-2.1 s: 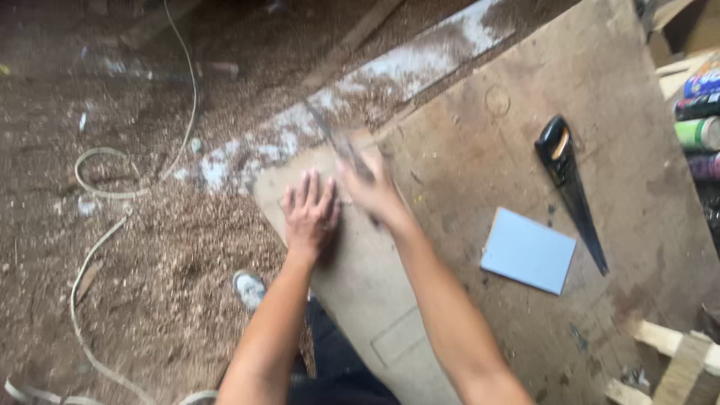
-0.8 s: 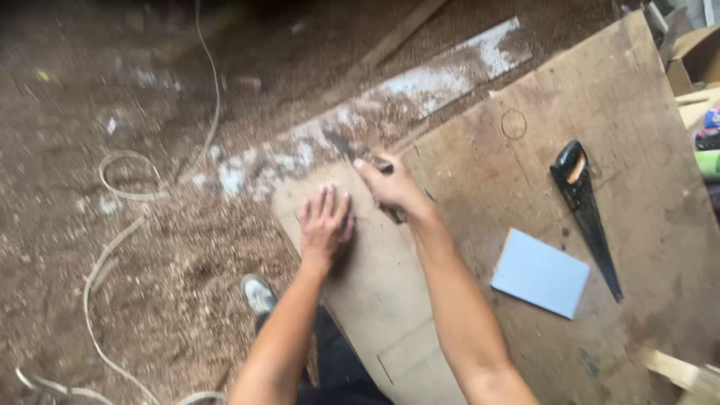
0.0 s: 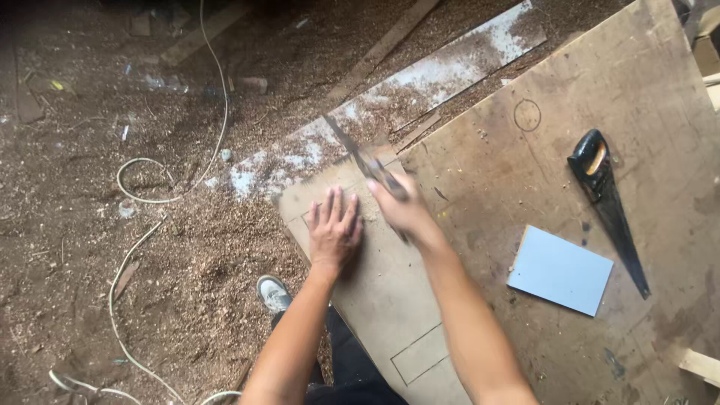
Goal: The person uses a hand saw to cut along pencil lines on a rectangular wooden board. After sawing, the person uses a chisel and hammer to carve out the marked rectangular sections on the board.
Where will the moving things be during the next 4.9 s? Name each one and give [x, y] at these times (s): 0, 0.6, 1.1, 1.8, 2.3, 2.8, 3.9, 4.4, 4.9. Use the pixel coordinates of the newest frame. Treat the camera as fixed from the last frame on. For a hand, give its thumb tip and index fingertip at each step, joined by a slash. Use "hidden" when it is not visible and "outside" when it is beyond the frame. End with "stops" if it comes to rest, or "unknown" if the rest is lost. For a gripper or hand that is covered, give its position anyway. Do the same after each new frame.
hand saw with brown wooden handle: [362, 163] [365, 163] [378, 201] [383, 202] [376, 192] [361, 161] [386, 200] [378, 185] [359, 158]
right hand: [373, 185]/[372, 184] [376, 196]/[374, 190] [401, 256]/[406, 262] [399, 251]/[402, 252] [388, 239]/[394, 245] [368, 183]/[375, 187] [400, 250]/[401, 250] [392, 222]/[397, 230] [361, 180]/[364, 185]

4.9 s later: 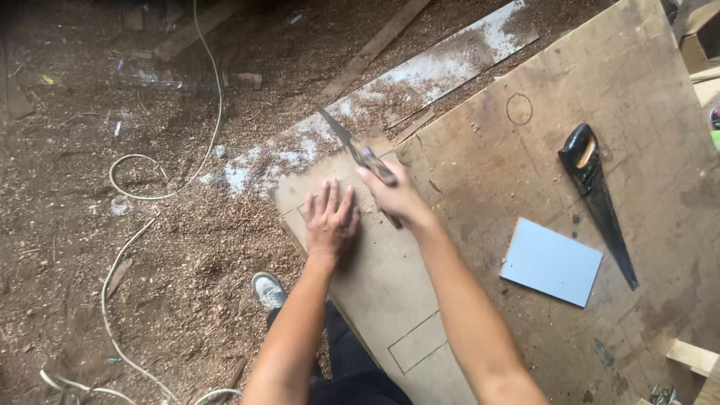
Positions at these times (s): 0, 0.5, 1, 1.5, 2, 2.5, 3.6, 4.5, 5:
hand saw with brown wooden handle: [358, 154] [360, 172] [388, 227] [390, 203] [363, 161] [354, 157] [355, 158] [358, 177] [362, 187]
right hand: [360, 176]/[363, 181] [375, 215]/[383, 224] [409, 291]/[420, 299] [413, 252]/[421, 263] [366, 189]/[372, 191] [356, 172]/[361, 182] [352, 187]/[358, 191] [370, 225]/[375, 231] [368, 232]/[376, 236]

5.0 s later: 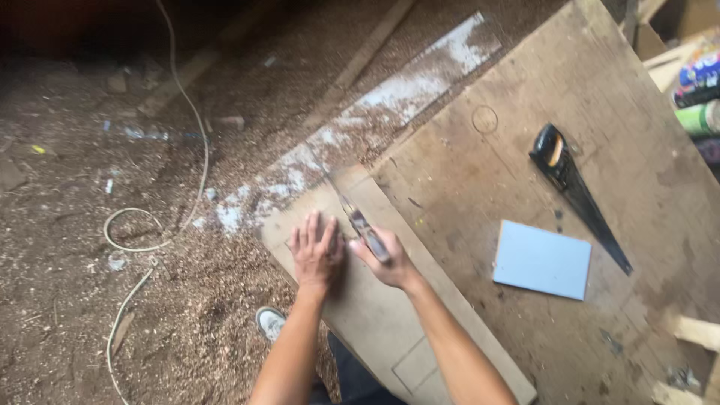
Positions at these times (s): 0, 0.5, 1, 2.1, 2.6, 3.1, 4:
hand saw with brown wooden handle: [344, 204] [341, 198] [371, 234] [337, 172] [350, 194] [354, 195] [379, 247]
right hand: [355, 245]/[363, 249] [346, 228]/[357, 235] [396, 297]/[409, 304] [335, 183]/[339, 179] [360, 225]/[375, 233] [373, 225]/[384, 233] [413, 309]/[425, 313]

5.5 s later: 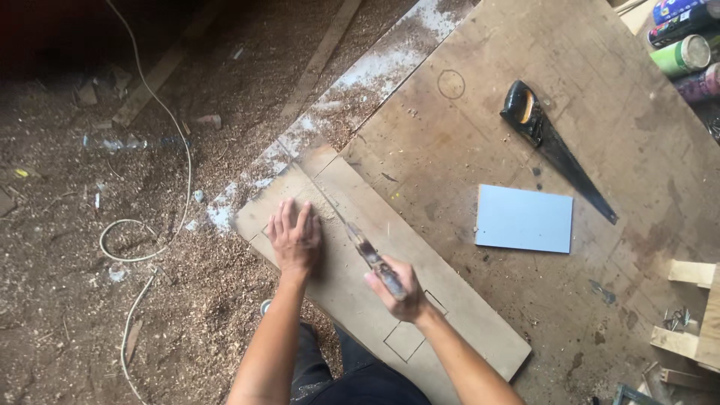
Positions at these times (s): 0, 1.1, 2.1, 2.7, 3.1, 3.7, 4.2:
hand saw with brown wooden handle: [343, 223] [309, 240] [316, 221] [389, 241] [366, 248] [342, 220] [407, 230]
wooden board with marked rectangles: [377, 281] [370, 282] [372, 297] [385, 297] [371, 299] [375, 313] [376, 301]
left hand: [315, 219]/[307, 204] [251, 195]/[240, 188] [265, 223]/[244, 194] [277, 237]/[246, 207] [259, 224]/[230, 211] [259, 225]/[251, 191] [264, 227]/[247, 187]
right hand: [367, 276]/[378, 280] [326, 281]/[337, 289] [343, 270]/[350, 271] [368, 284]/[372, 291] [345, 287]/[352, 291] [334, 299]/[350, 290] [379, 315]/[411, 294]

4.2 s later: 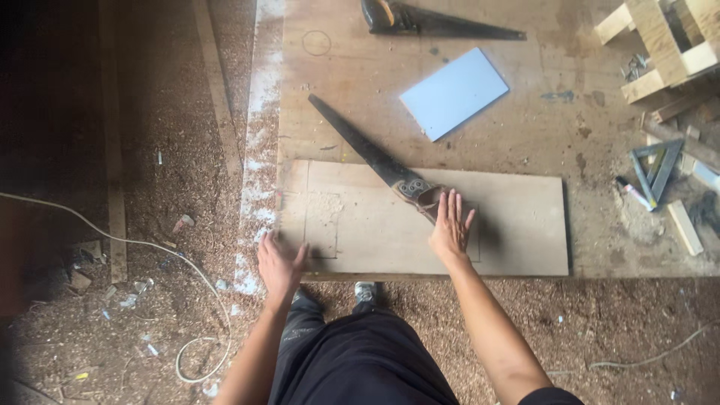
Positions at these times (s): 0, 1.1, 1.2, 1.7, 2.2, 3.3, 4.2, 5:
wooden board with marked rectangles: [425, 220] [435, 210] [436, 212] [434, 207] [438, 205] [422, 216] [393, 199] [383, 211]
left hand: [306, 245]/[269, 229] [308, 234]/[284, 222] [316, 240]/[287, 225] [315, 242]/[288, 230] [288, 263]/[282, 264] [313, 248]/[283, 239] [415, 170]/[406, 138] [411, 169]/[390, 151]
right hand: [439, 230]/[445, 195] [365, 259]/[373, 222] [365, 261]/[374, 220] [361, 260]/[373, 216] [320, 264]/[307, 230] [395, 203]/[415, 173] [528, 213]/[554, 216] [518, 234]/[530, 233]

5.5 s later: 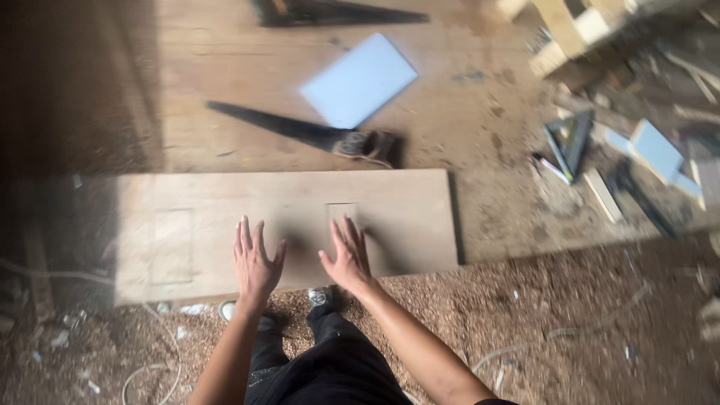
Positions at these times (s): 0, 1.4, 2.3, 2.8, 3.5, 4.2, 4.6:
wide chisel with wooden handle: hidden outside outside outside outside [206, 359] [342, 372]
left hand: [283, 243]/[259, 222] [56, 352]/[42, 354] outside outside [66, 341]/[78, 338] [239, 349]/[244, 347] [346, 353]/[350, 348]
right hand: [320, 255]/[336, 219] [57, 328]/[48, 316] [2, 265]/[4, 246] [5, 311]/[26, 295] [52, 373]/[63, 361] [220, 373]/[235, 368] [335, 383]/[349, 378]

